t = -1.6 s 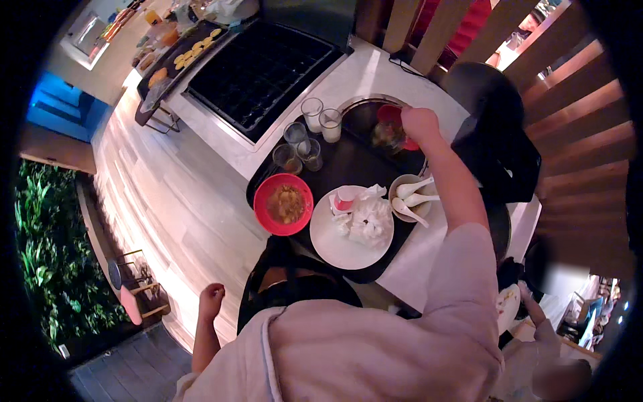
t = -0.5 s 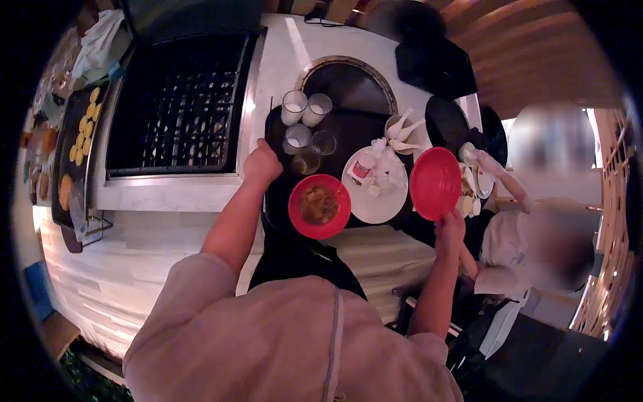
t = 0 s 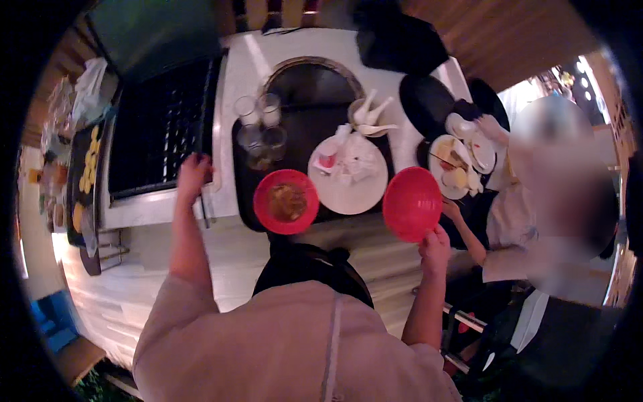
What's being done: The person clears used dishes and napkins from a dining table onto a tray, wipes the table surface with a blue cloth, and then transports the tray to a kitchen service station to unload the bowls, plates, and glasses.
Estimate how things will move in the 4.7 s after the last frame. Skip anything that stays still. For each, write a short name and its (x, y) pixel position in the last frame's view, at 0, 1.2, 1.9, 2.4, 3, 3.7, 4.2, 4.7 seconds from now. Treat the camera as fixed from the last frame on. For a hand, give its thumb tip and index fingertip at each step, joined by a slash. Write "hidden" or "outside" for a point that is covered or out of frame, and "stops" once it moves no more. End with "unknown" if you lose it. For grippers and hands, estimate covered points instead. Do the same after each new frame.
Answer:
red bowl: (412, 204) (435, 227) (410, 222) (374, 238) (347, 259) (337, 264) (315, 287) (299, 236)
red bowl: (285, 202) (285, 202) (285, 202) (283, 194) (285, 195) (286, 44) (313, 72) (306, 45)
left hand: (206, 158)/(207, 158) (397, 27)/(408, 31) (260, 121)/(262, 116) (257, 198)/(257, 203) (256, 190)/(260, 192) (258, 45)/(256, 53) (304, 60)/(302, 58) (286, 42)/(283, 48)
right hand: (427, 225)/(425, 218) (448, 243)/(444, 241) (427, 238)/(423, 234) (393, 256)/(390, 254) (358, 286)/(358, 278) (345, 291)/(346, 283) (312, 314)/(315, 309) (304, 268)/(310, 262)

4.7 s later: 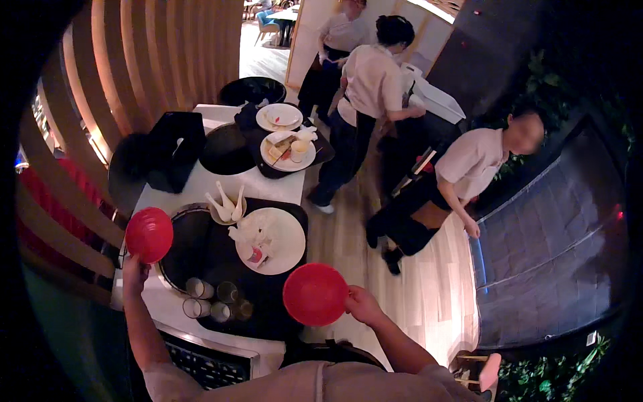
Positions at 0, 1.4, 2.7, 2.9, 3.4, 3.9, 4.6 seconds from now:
red bowl: (315, 294) (422, 216) hidden hidden hidden hidden hidden
red bowl: (149, 235) (416, 215) hidden hidden hidden hidden hidden
left hand: (140, 251)/(145, 257) (352, 236)/(344, 239) (421, 262)/(416, 270) (430, 263)/(426, 270) (415, 310)/(412, 315) (398, 335)/(394, 337) (259, 312)/(214, 329)
right hand: (344, 295)/(340, 290) (440, 224)/(435, 222) (425, 175)/(424, 177) (424, 177)/(423, 180) (384, 216)/(379, 218) (336, 272)/(324, 274) (249, 299)/(217, 296)

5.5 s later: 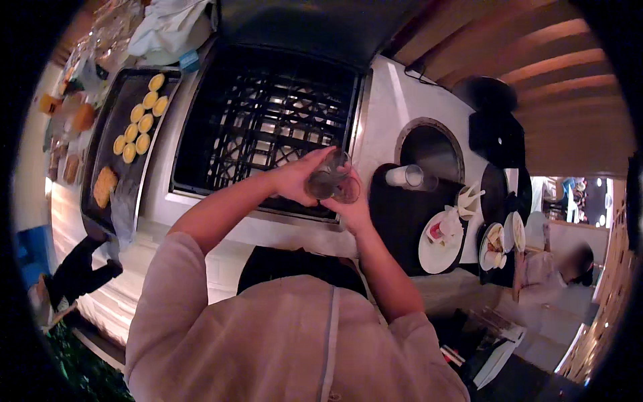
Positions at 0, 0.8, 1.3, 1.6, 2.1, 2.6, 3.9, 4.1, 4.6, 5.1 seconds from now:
tall milky glass: (404, 177) (404, 177) (404, 177) (404, 177) (404, 177) (404, 177) (410, 136) (432, 144) (289, 185) (277, 154)
tall milky glass: (425, 182) (425, 182) (425, 182) (425, 182) (425, 182) (425, 182) (495, 163) (485, 147) (357, 95) (342, 105)
cloudy drinking glass: (338, 164) (331, 169) (328, 170) (326, 171) (314, 163) stops
glass with brown residue: (321, 184) (307, 170) (305, 170) (307, 170) (337, 121) hidden hidden hidden hidden hidden
clear drinking glass: (346, 189) (318, 188) (313, 186) (313, 188) (308, 196) stops
left hand: (320, 202)/(334, 145) (290, 180)/(336, 151) (282, 174)/(336, 157) (286, 175)/(331, 157) (328, 137)/(341, 110) (354, 148)/(360, 123) (419, 141)/(420, 132) (425, 158)/(421, 133) (300, 192)/(276, 172) (285, 165)/(271, 138)
right hand: (323, 202)/(343, 165) (301, 199)/(346, 168) (301, 194)/(343, 170) (304, 196)/(342, 170) (343, 232)/(369, 206) (403, 230)/(415, 215) (485, 151)/(483, 147) (473, 152)/(480, 135) (347, 98)/(361, 78) (335, 110)/(348, 96)

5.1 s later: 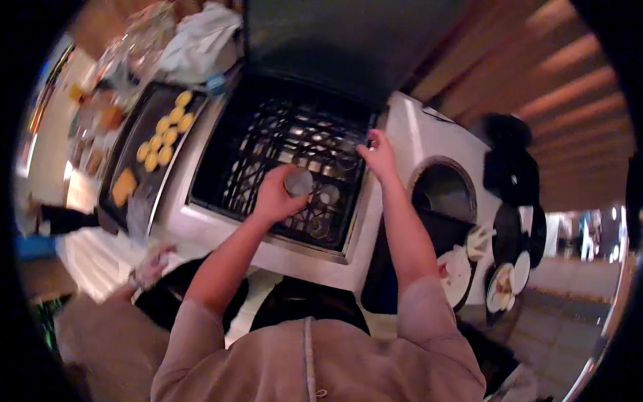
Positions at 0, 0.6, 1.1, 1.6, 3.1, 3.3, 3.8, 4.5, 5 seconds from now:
beige bowl: (479, 243) (479, 243) (479, 243) (479, 243) (479, 243) (479, 243) (478, 238) (477, 205) (474, 207)
tall milky glass: (297, 183) (363, 109) (375, 124) hidden hidden hidden hidden hidden hidden
bunch of white soup spoons: (480, 241) (480, 241) (480, 241) (480, 241) (525, 193) hidden hidden hidden hidden
small red and white yogurt cup: (447, 273) (447, 273) (447, 273) (447, 273) (447, 273) (447, 273) (444, 271) (437, 267) (434, 267)
left hand: (304, 194)/(294, 166) (366, 115)/(360, 95) (358, 169)/(362, 152) (330, 301)/(324, 286) (416, 309)/(400, 302) (421, 307)/(410, 301) (422, 305)/(414, 301) (426, 300)/(424, 303) (427, 303)/(427, 305)
right hand: (358, 145)/(372, 133) (394, 347)/(400, 343) (456, 300)/(460, 296) (482, 217)/(482, 217) (524, 181)/(526, 179) (522, 193)/(524, 185) (482, 231)/(478, 225) (461, 196)/(460, 189) (466, 190)/(463, 188)

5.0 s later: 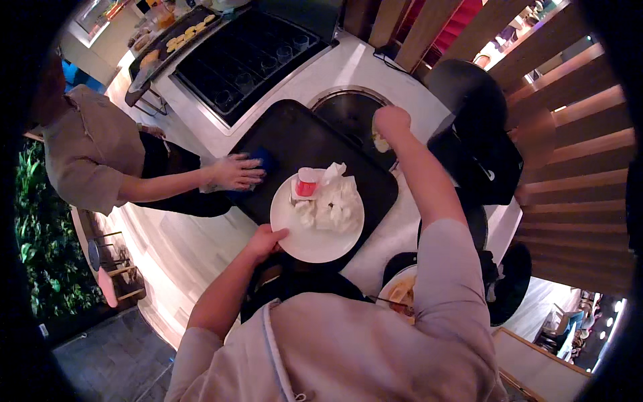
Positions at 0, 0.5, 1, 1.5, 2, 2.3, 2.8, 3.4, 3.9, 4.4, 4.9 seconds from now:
large white plate: (316, 216) (311, 158) (403, 172) (457, 206) (463, 215) (455, 217) (399, 174) (308, 181) (296, 303) (314, 374) outside
beige bowl: (382, 134) (410, 149) (387, 284) (399, 314) (465, 290) (480, 249) (475, 259) (372, 288) (298, 393) outside outside
crumpled white napkins: (336, 204) (331, 146) (422, 177) (447, 239) hidden hidden hidden hidden hidden hidden hidden
small red and white yogurt cup: (306, 183) (298, 114) (427, 141) (466, 246) hidden hidden hidden hidden hidden hidden hidden
left hand: (288, 229)/(288, 234) (273, 164)/(273, 168) (374, 151)/(368, 153) (458, 191)/(454, 185) (461, 200)/(458, 195) (452, 206)/(449, 200) (365, 161)/(360, 164) (275, 157)/(281, 157) (286, 276)/(290, 274) (317, 353)/(316, 350) (351, 395)/(351, 392)
right hand: (384, 121)/(385, 121) (429, 166)/(429, 161) (394, 306)/(402, 296) (400, 329)/(407, 318) (459, 295)/(464, 288) (479, 251)/(480, 250) (479, 267)/(474, 266) (376, 295)/(383, 289) (296, 388)/(306, 385) outside outside

